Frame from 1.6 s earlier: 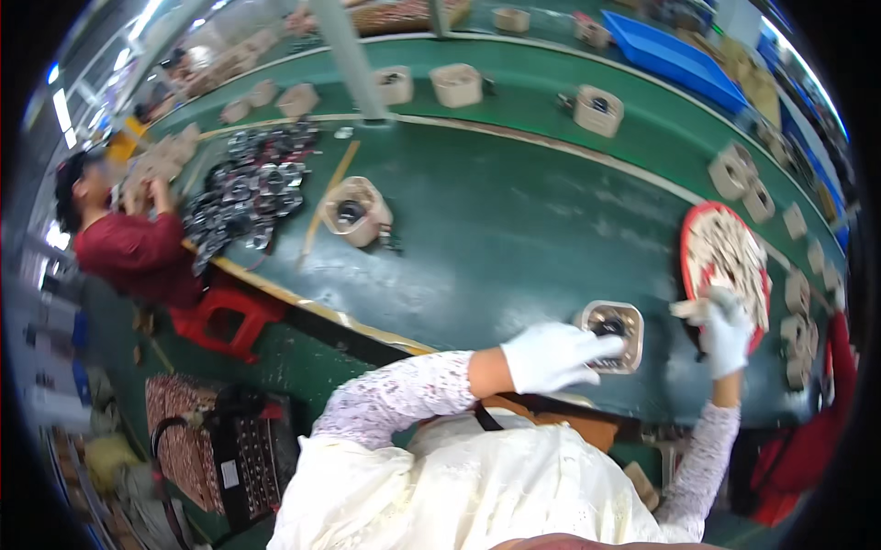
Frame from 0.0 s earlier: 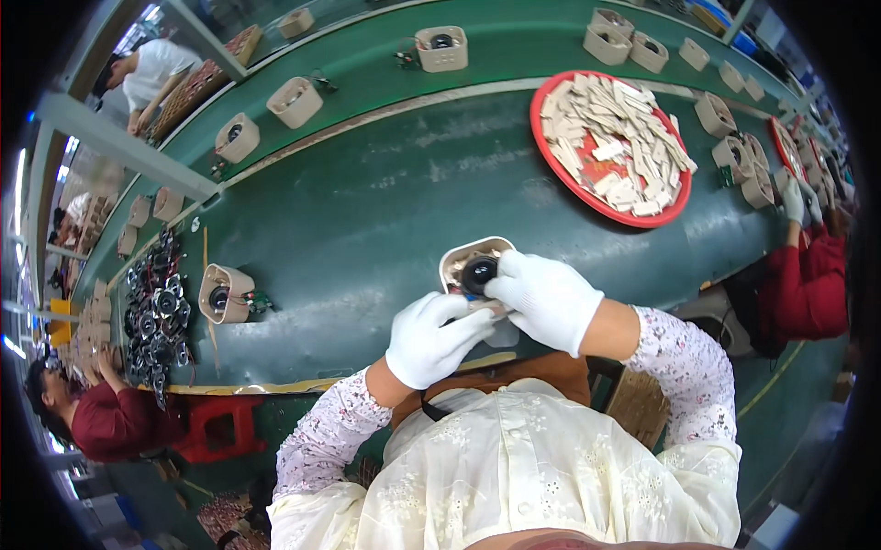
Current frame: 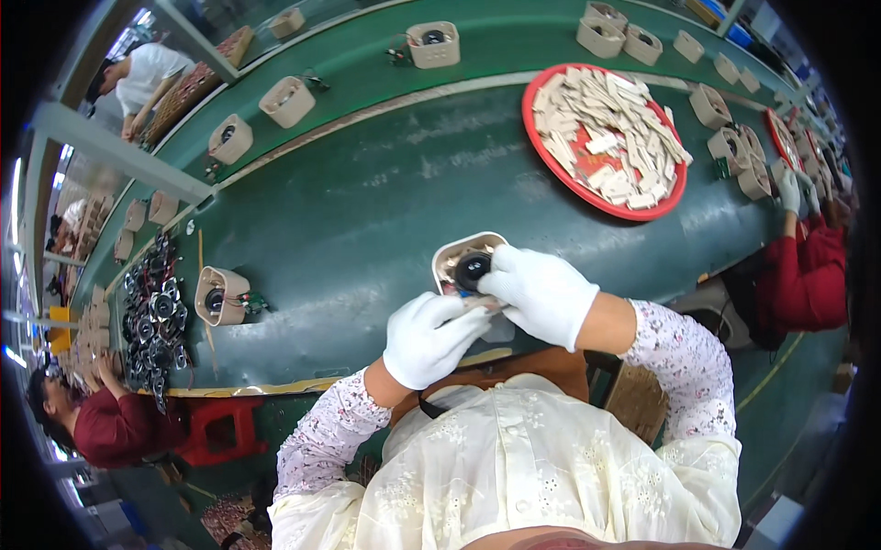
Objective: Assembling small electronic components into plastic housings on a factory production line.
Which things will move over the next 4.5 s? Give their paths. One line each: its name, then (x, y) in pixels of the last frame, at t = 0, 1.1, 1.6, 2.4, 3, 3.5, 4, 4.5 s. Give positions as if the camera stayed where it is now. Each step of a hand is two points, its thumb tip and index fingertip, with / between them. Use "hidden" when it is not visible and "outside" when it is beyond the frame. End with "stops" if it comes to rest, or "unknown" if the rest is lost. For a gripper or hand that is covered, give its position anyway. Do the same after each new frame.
beige speaker housing: (471, 268) (476, 271) (480, 285) (466, 278) (332, 217) (242, 135) (253, 119) (253, 119)
beige speaker housing: (230, 139) (230, 139) (230, 139) (230, 139) (230, 139) (230, 139) (364, 122) (478, 274)
metal tweezers: hidden (585, 248) (511, 299) (477, 355) (550, 233) (532, 252) (554, 236) (508, 250)
small beige plastic strip: (480, 304) (494, 304) (494, 320) (410, 262) (357, 225) hidden hidden hidden
left hand: (478, 325)/(490, 308) (471, 332)/(485, 313) (464, 339)/(481, 324) (473, 345)/(483, 325) (352, 251)/(353, 228) (271, 122)/(270, 110) (346, 129)/(352, 125) (414, 320)/(464, 302)
right hand: (499, 302)/(493, 293) (538, 242)/(520, 229) (525, 273)/(510, 257) (500, 344)/(497, 329) (526, 244)/(515, 236) (511, 262)/(503, 251) (526, 243)/(517, 230) (485, 244)/(475, 222)

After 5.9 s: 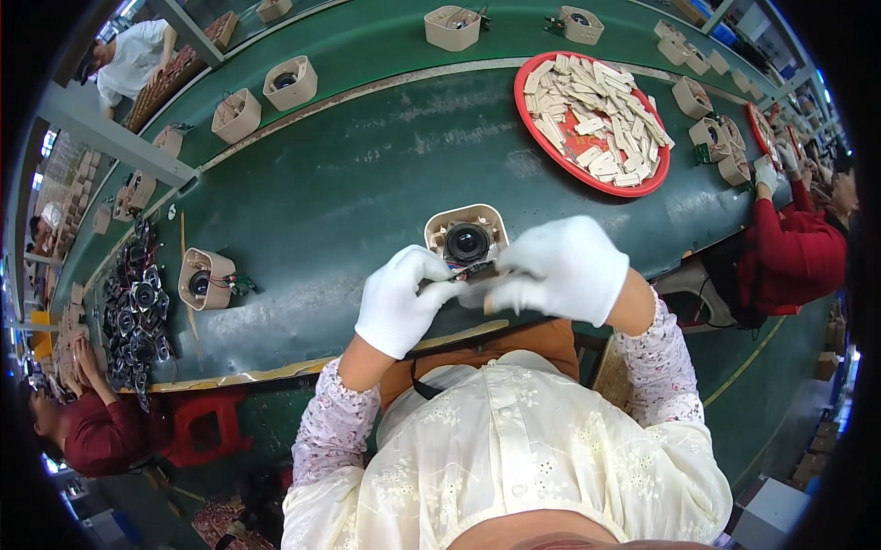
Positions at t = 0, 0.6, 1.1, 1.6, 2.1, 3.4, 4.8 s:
beige speaker housing: (465, 242) (473, 239) (467, 241) (474, 235) (468, 238) (486, 229) (508, 226)
metal tweezers: (493, 279) (471, 290) (463, 294) (469, 303) (472, 296) (597, 192) (523, 218)
left hand: (458, 287)/(437, 281) (444, 295)/(470, 271) (456, 302)/(456, 249) (450, 297)/(471, 264) (450, 306)/(465, 280) (469, 300)/(466, 250) (439, 281)/(428, 219)
right hand: (496, 300)/(510, 274) (498, 273)/(495, 270) (492, 280)/(489, 275) (493, 284)/(492, 279) (488, 288)/(486, 280) (545, 171)/(523, 174) (521, 216)/(519, 209)

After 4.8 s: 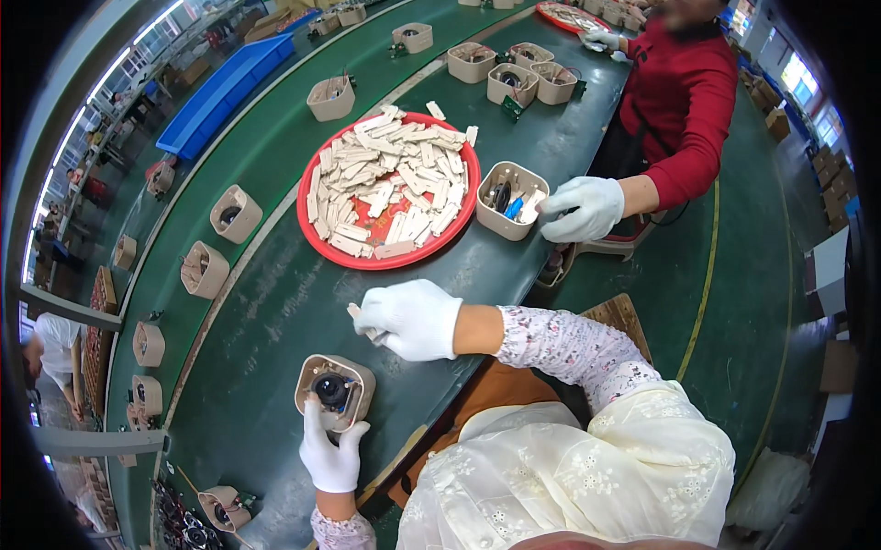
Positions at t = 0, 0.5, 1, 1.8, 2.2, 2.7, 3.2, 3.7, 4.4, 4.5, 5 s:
beige speaker housing: (335, 392) (354, 397) (354, 392) (341, 390) (335, 389) (341, 382) (340, 381) (333, 380) (248, 171) stops
beige speaker housing: (512, 199) (512, 199) (512, 199) (512, 199) (512, 199) (512, 199) (512, 199) (512, 199) (512, 199) (512, 199) (496, 226)
metal tweezers: (377, 335) (387, 351) (382, 413) (376, 401) (385, 408) (399, 416) hidden hidden (388, 413) (380, 418) (448, 320)
clear plastic sheet: (405, 418) (405, 418) (405, 418) (405, 418) (405, 418) (405, 418) (405, 418) (405, 418) (414, 420) (415, 420) (423, 421)
small beige plastic strip: (359, 316) (353, 371) (359, 388) (368, 413) hidden hidden hidden (360, 387) hidden hidden hidden
left hand: (360, 421)/(311, 393) (390, 436)/(340, 397) (394, 431)/(347, 391) (375, 428)/(369, 417) (374, 439)/(360, 422) (343, 449)/(345, 435) (346, 453)/(340, 431) (364, 418)/(353, 394) (476, 185)/(476, 175) (499, 183)/(483, 179) (487, 213)/(488, 208)
right hand: (373, 336)/(369, 331) (381, 361)/(367, 352) (386, 405)/(376, 404) (373, 410)/(365, 405) (381, 429)/(357, 433) (378, 410)/(367, 397) (389, 429)/(389, 424) (398, 395)/(377, 389) (381, 400)/(375, 394) (378, 405)/(368, 400) (435, 389)/(426, 385)

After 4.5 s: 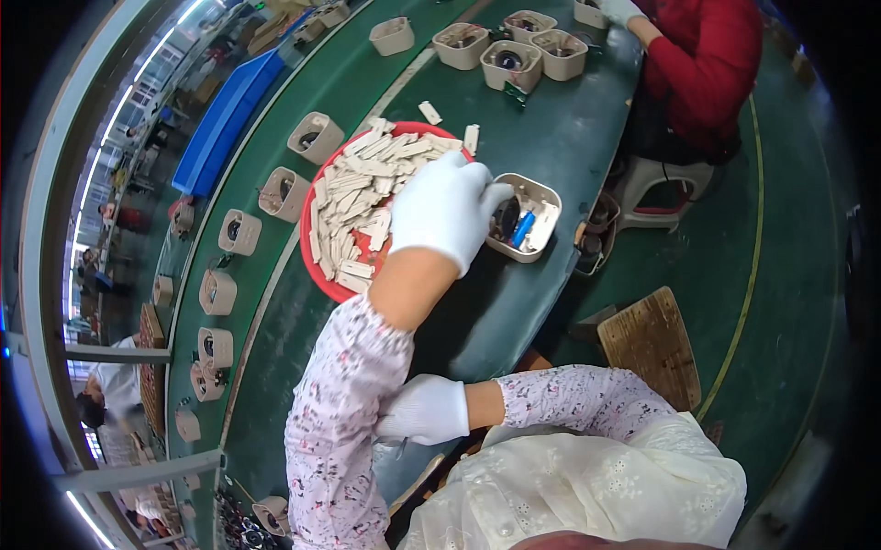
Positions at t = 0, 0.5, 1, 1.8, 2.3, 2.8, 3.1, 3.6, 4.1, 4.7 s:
beige speaker housing: (520, 217) (503, 252) (488, 283) (494, 280) (483, 285) (481, 292) (487, 288) (489, 286) (486, 282) (483, 298)
metal tweezers: (402, 446) (458, 358) (523, 241) (585, 236) (533, 364) (538, 357) (581, 340) (571, 327) (585, 300) (603, 263)
clear plastic sheet: (421, 452) (437, 459) (492, 239) (523, 226) (515, 347) (523, 345) (521, 343) (519, 336) (529, 314) (541, 285)
left hand: (502, 200)/(485, 196) (492, 238)/(492, 232) (474, 287)/(478, 278) (475, 276)/(486, 253) (457, 273)/(456, 262) (457, 287)/(466, 275) (442, 299)/(439, 278) (465, 313)/(464, 294) (485, 291)/(463, 301) (471, 341)/(478, 322)
right hand: (400, 434)/(390, 430) (438, 436)/(429, 434) (504, 232)/(507, 218) (558, 209)/(544, 206) (500, 346)/(502, 333) (508, 342)/(510, 330) (539, 327)/(535, 322) (536, 319)/(527, 311) (600, 209)/(586, 202) (561, 246)/(548, 251)

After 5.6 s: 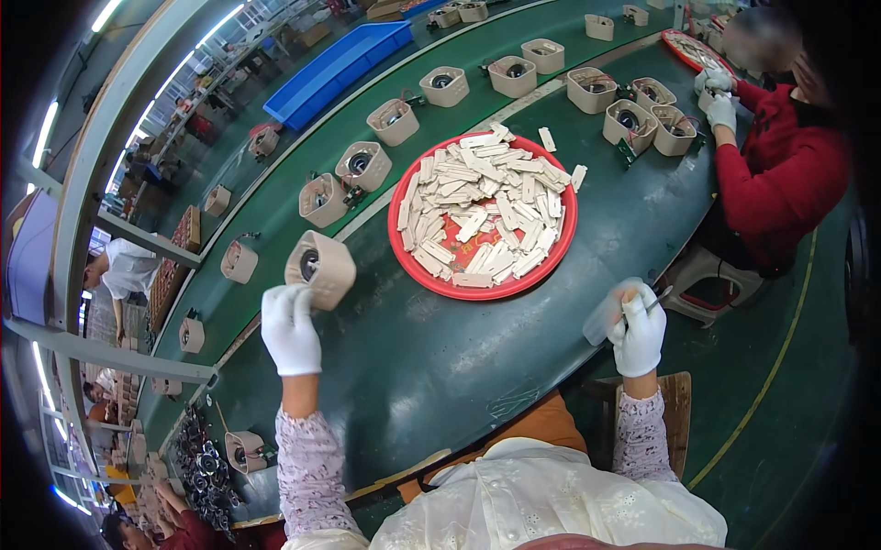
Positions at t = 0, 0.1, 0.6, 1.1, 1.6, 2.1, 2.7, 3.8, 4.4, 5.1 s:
beige speaker housing: (319, 269) (299, 260) (292, 220) (311, 205) stops
beige speaker housing: (322, 199) (322, 199) (322, 199) (351, 176) (335, 220) (385, 381) (353, 408) (365, 413) (384, 404) (398, 394)
metal tweezers: (658, 298) (657, 300) (750, 132) (304, 442) (498, 374) (705, 186) (424, 337) (426, 364) (445, 432) (427, 433)
clear plastic sheet: (604, 318) (603, 318) (682, 94) (587, 258) (457, 407) (631, 169) (375, 351) (382, 375) hidden hidden
left hand: (308, 295)/(307, 291) (287, 277)/(289, 275) (291, 225)/(290, 224) (341, 199)/(338, 186) (323, 239)/(320, 239) (380, 403)/(377, 391) (349, 396)/(347, 377) (394, 433)/(380, 413) (392, 421)/(384, 408) (419, 423)/(412, 398)
right hand: (629, 289)/(618, 296) (629, 290)/(617, 297) (711, 115)/(697, 105) (309, 438)/(289, 428) (479, 382)/(466, 379) (659, 178)/(647, 172) (392, 345)/(388, 336) (407, 369)/(392, 358) (447, 433)/(436, 405) (448, 414)/(443, 405)

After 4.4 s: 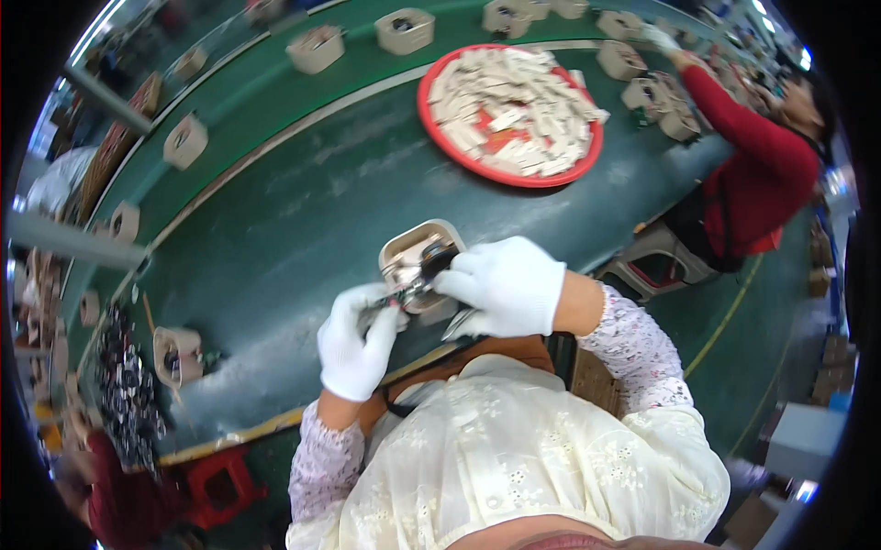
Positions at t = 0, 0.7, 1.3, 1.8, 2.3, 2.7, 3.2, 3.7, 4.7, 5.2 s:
beige speaker housing: (421, 268) (421, 257) (451, 263) (451, 271) (448, 267) (453, 262) (447, 258) (443, 259) (433, 259) (435, 257)
metal tweezers: (458, 323) (434, 325) (457, 316) (464, 323) (467, 311) (541, 243) (526, 272) (537, 254) (489, 260) (493, 264)
left hand: (390, 308)/(383, 291) (419, 314)/(422, 280) (430, 318)/(449, 291) (448, 318)/(439, 271) (426, 322)/(447, 298) (441, 318)/(458, 290) (446, 321)/(463, 296) (450, 314)/(452, 266) (429, 310)/(439, 295) (427, 310)/(438, 292)
right hand: (459, 325)/(452, 290) (460, 303)/(456, 292) (479, 294)/(475, 289) (481, 299)/(476, 297) (480, 295)/(469, 292) (541, 208)/(507, 216) (469, 275)/(451, 269) (492, 244)/(463, 256) (465, 255)/(440, 257) (469, 258)/(444, 261)

